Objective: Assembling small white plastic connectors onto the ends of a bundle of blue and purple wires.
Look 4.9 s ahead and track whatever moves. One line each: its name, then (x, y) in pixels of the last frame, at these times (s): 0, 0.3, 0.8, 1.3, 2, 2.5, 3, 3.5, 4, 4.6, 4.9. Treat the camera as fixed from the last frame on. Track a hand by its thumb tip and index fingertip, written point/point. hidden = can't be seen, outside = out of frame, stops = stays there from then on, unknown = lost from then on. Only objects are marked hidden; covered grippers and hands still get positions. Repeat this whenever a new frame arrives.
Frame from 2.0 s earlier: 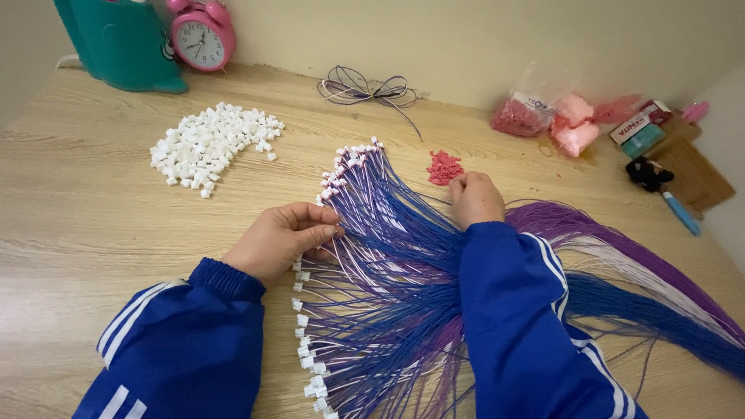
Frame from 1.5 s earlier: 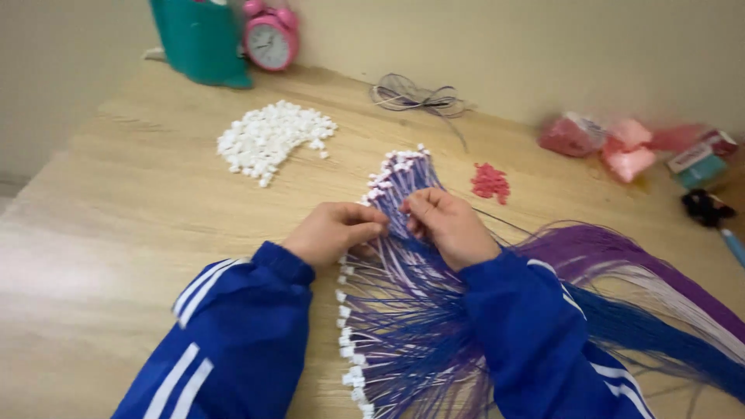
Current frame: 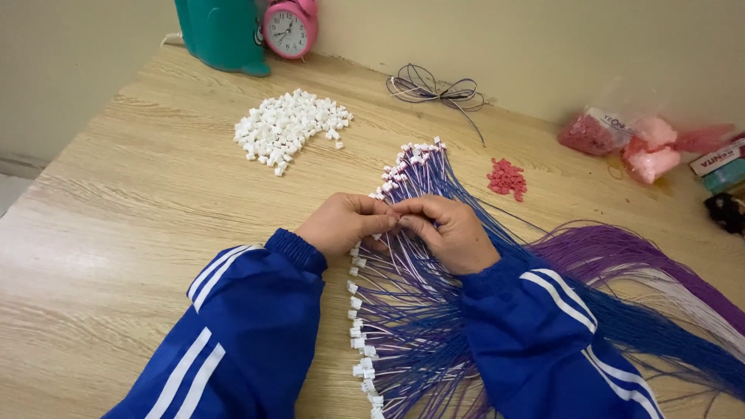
left hand: (398, 222)/(397, 218) (398, 222)/(400, 216) (396, 221)/(397, 214) (396, 213)/(396, 206) (395, 210)/(395, 208) (396, 215)/(396, 213) (398, 215)/(395, 213) (397, 220)/(399, 209) (398, 220)/(398, 212) (396, 216)/(394, 202) (396, 215)/(392, 204)
right hand: (400, 216)/(394, 209) (398, 217)/(396, 206) (401, 216)/(397, 207) (398, 214)/(395, 211) (403, 221)/(404, 203) (400, 221)/(393, 208) (402, 224)/(403, 215) (394, 232)/(398, 227) stops

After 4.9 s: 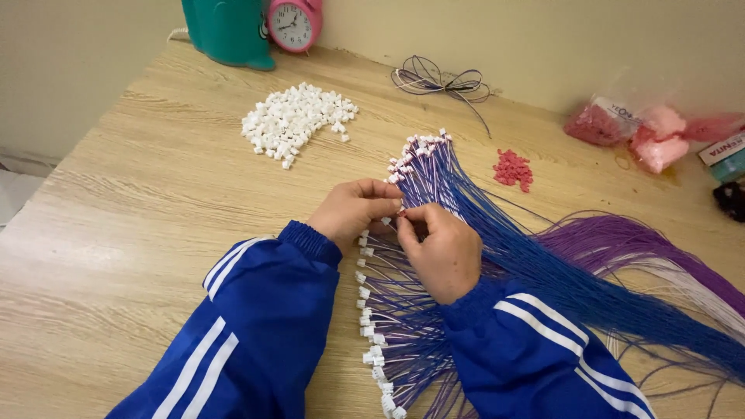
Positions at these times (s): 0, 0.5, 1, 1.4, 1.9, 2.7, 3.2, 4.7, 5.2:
white connector with wires: hidden hidden (382, 229) (382, 229) (382, 229) (382, 229) (382, 229) (417, 195) (417, 195)
right hand: (404, 218)/(406, 218) (407, 220)/(411, 219) (408, 218)/(406, 218) (402, 218)/(402, 214) (401, 224)/(399, 213) (422, 203)/(414, 196) (397, 245)/(401, 241) (521, 187)/(529, 190) (533, 180)/(537, 186)

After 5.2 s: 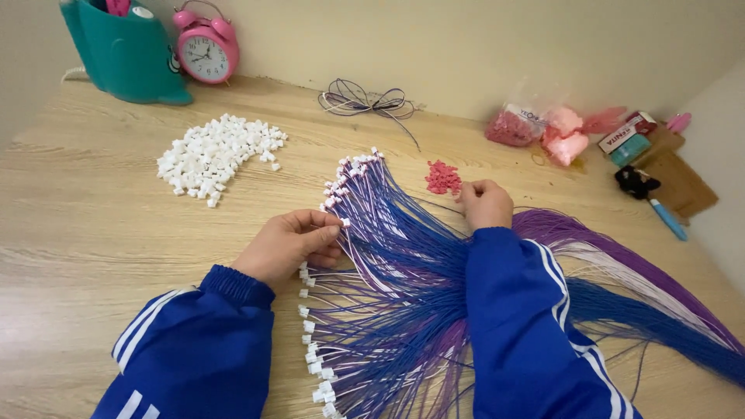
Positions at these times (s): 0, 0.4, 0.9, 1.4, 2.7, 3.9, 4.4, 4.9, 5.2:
white connector with wires: (346, 221) (347, 223) (339, 225) (336, 224) (337, 230) stops
small red plastic clip: (459, 193) (372, 216) (344, 221) (341, 220) (338, 236) hidden hidden hidden hidden
right hand: (463, 186)/(468, 191) (378, 205)/(375, 206) (350, 218)/(348, 223) (342, 226)/(342, 216) (341, 243)/(342, 236) (340, 250)/(345, 236) (342, 245)/(345, 233) (343, 237)/(345, 233) (343, 230)/(347, 225)

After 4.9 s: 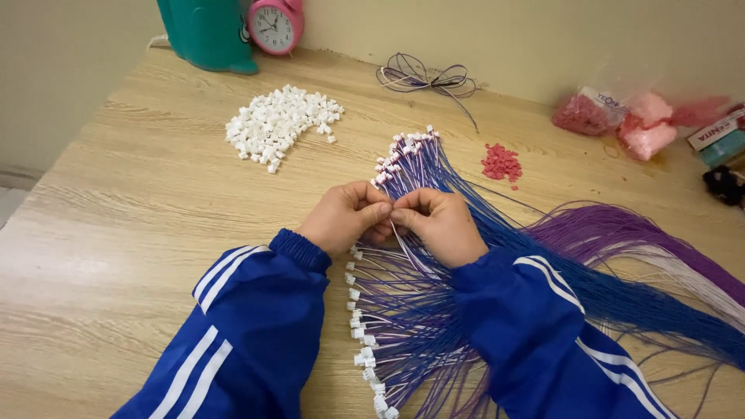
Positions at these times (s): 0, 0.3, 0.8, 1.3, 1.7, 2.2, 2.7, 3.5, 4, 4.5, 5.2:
white connector with wires: (391, 208) (389, 208) (391, 200) (403, 193) (403, 193) hidden hidden hidden hidden hidden hidden
white connector with wires: hidden hidden (355, 243) (375, 209) (376, 194) (394, 191) (390, 196) stops
left hand: (390, 206)/(389, 205) (387, 204)/(388, 201) (385, 199)/(390, 193) (380, 187)/(389, 194) (386, 200)/(390, 194) (380, 200)/(386, 187) (377, 196)/(383, 188) (381, 197)/(390, 193) stops
right hand: (392, 212)/(394, 209) (393, 205)/(396, 201) (379, 246)/(378, 234) (389, 228)/(398, 226) (394, 217)/(402, 214) (498, 168)/(497, 159) (515, 187)/(520, 186) (509, 180)/(520, 185) (529, 171)/(535, 183) (411, 193)/(404, 185) (397, 199)/(395, 194)

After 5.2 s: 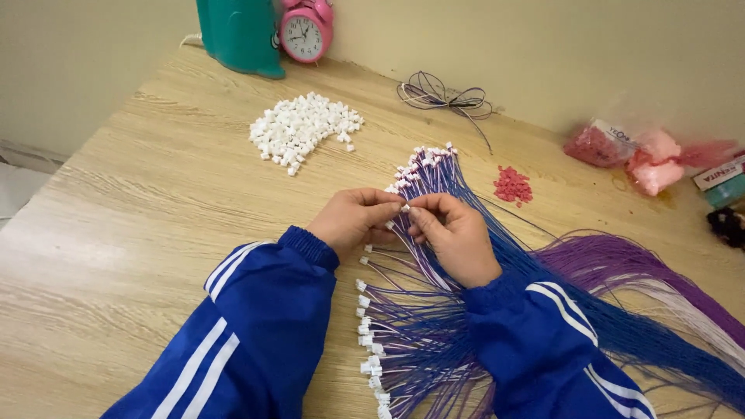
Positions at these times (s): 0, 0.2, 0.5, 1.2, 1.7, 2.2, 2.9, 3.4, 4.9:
right hand: (415, 211)/(412, 205) (414, 211)/(411, 205) (405, 222)/(401, 216) (406, 220)/(412, 195) (404, 222)/(410, 196) (411, 222)/(410, 198) (409, 218)/(414, 192) (410, 214)/(411, 197) (405, 220)/(406, 196)

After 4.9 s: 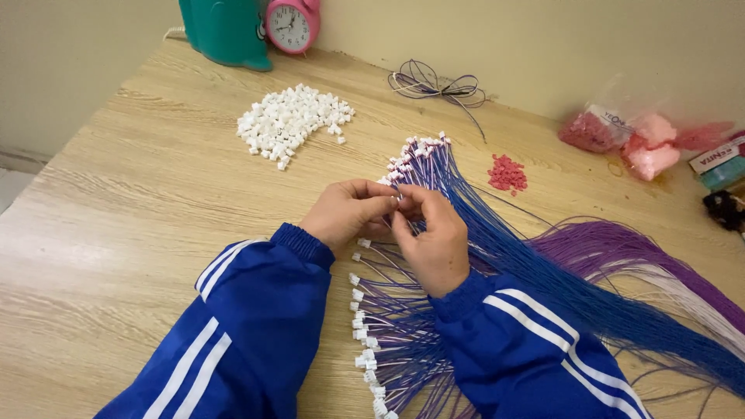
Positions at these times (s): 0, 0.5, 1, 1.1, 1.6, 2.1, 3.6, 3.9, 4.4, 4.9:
right hand: (398, 212)/(398, 187) (398, 211)/(406, 184) (401, 213)/(410, 182) (401, 213)/(412, 181) (400, 210)/(415, 180) (401, 212)/(411, 182) stops

